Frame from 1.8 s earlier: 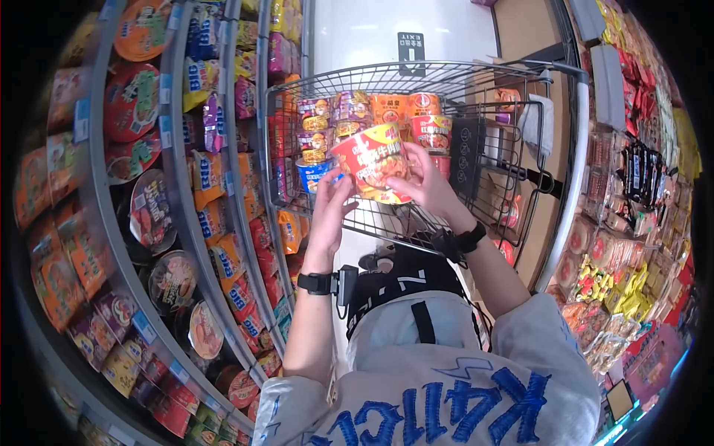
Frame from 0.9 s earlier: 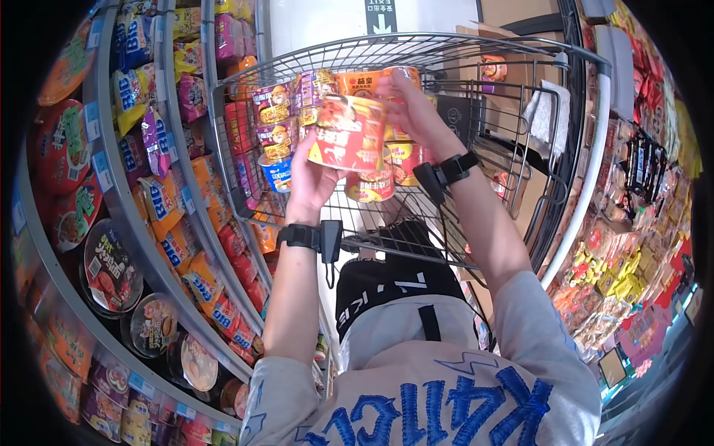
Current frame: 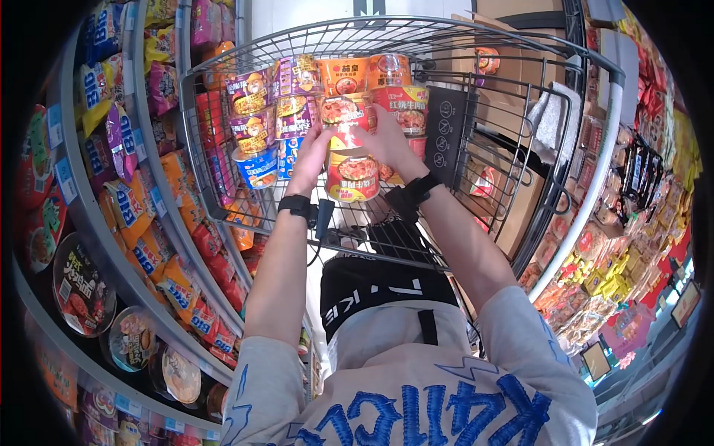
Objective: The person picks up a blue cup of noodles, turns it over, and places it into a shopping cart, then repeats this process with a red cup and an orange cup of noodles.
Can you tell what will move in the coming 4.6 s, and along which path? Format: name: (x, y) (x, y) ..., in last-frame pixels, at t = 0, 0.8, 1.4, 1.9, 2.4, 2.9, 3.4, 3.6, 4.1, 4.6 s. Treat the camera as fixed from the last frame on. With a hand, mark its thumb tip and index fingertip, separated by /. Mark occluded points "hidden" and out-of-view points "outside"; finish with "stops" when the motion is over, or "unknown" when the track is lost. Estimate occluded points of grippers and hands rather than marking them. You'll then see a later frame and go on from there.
orange noodle cup: hidden hidden hidden hidden (105, 420) (105, 420) outside outside outside outside
left hand: (331, 126)/(333, 125) (333, 137)/(326, 127) (259, 246)/(254, 232) (243, 364)/(239, 350) (256, 432)/(249, 424) outside outside outside outside outside
right hand: (354, 129)/(373, 108) (381, 133)/(382, 118) (313, 210)/(303, 199) (254, 342)/(246, 335) (258, 419)/(252, 415) outside outside outside outside outside

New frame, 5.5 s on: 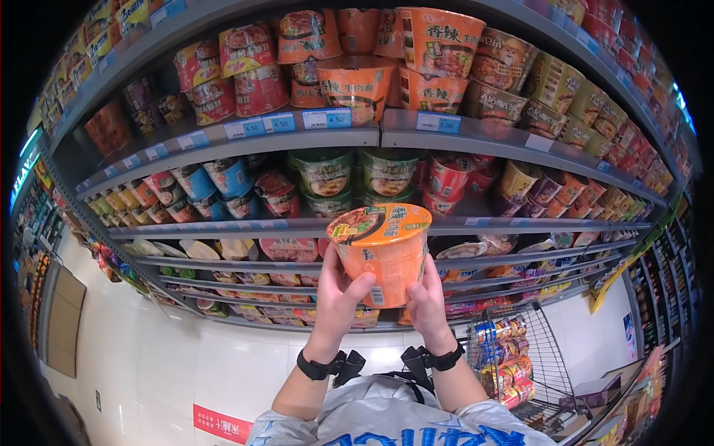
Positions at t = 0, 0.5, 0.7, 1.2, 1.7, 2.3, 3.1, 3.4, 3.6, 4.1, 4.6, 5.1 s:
orange noodle cup: (382, 255) (400, 257) (389, 248) (368, 250) (384, 254) (377, 261) (380, 252) (369, 252) (373, 258) (380, 257) (371, 261) (382, 262)
left hand: (373, 275)/(353, 232) (373, 269)/(365, 234) (339, 251)/(333, 232) (343, 275)/(338, 238) (348, 268)/(349, 239) (333, 272)/(350, 245) (372, 281)/(346, 237) (363, 276)/(341, 239) (338, 277)/(331, 241) (333, 264)/(331, 242) (349, 278)/(343, 248) (348, 269)/(336, 243)
right hand: (411, 282)/(409, 242) (421, 290)/(429, 245) (430, 280)/(435, 242) (408, 288)/(420, 241) (411, 298)/(422, 241) (407, 297)/(414, 246) (381, 300)/(424, 242) (376, 302)/(418, 240) (415, 280)/(421, 241) (428, 274)/(423, 242) (397, 293)/(423, 249) (415, 287)/(421, 244)

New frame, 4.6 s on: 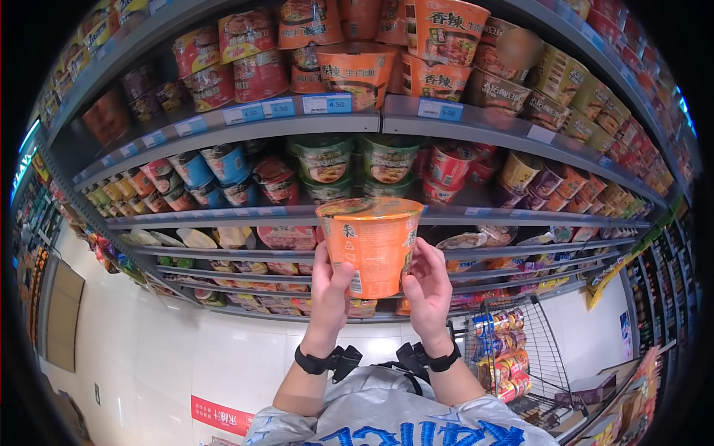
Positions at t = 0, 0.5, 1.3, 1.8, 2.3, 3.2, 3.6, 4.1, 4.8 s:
orange noodle cup: (370, 248) (382, 249) (367, 250) (368, 255) (369, 248) (361, 248) (349, 251) (362, 255) (357, 235)
left hand: (349, 264)/(343, 234) (347, 255)/(335, 228) (320, 254)/(329, 230) (329, 269)/(342, 240) (324, 251)/(325, 233) (328, 270)/(324, 233) (305, 271)/(306, 237) (315, 283)/(317, 242) (294, 238)/(320, 227)
right hand: (398, 281)/(424, 236) (415, 275)/(422, 232) (415, 285)/(418, 249) (399, 290)/(409, 239) (402, 279)/(414, 236) (415, 281)/(409, 264) (405, 279)/(397, 264) (423, 285)/(412, 274) (400, 271)/(394, 244)

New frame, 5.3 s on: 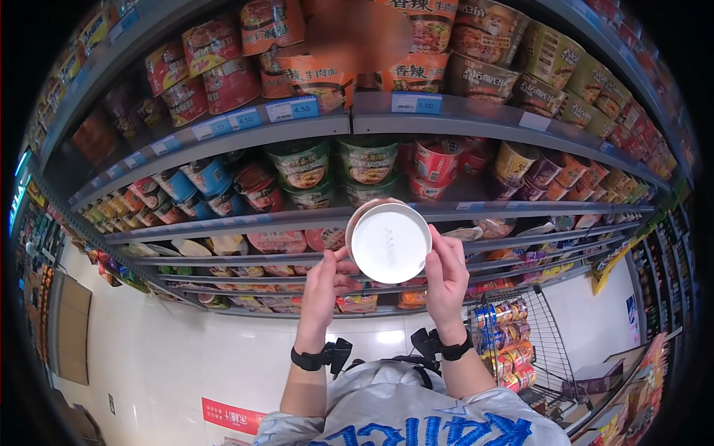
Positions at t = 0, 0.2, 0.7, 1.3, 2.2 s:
orange noodle cup: (388, 241) (411, 240) (507, 257) (554, 307) (564, 364)
left hand: (326, 250)/(348, 247) (353, 251)/(370, 246) (460, 244)/(471, 244) (545, 288)/(543, 289) (568, 351)/(563, 349)
right hand: (426, 255)/(430, 229) (454, 254)/(453, 230) (533, 279)/(531, 264) (563, 325)/(558, 322) (560, 367)/(563, 372)

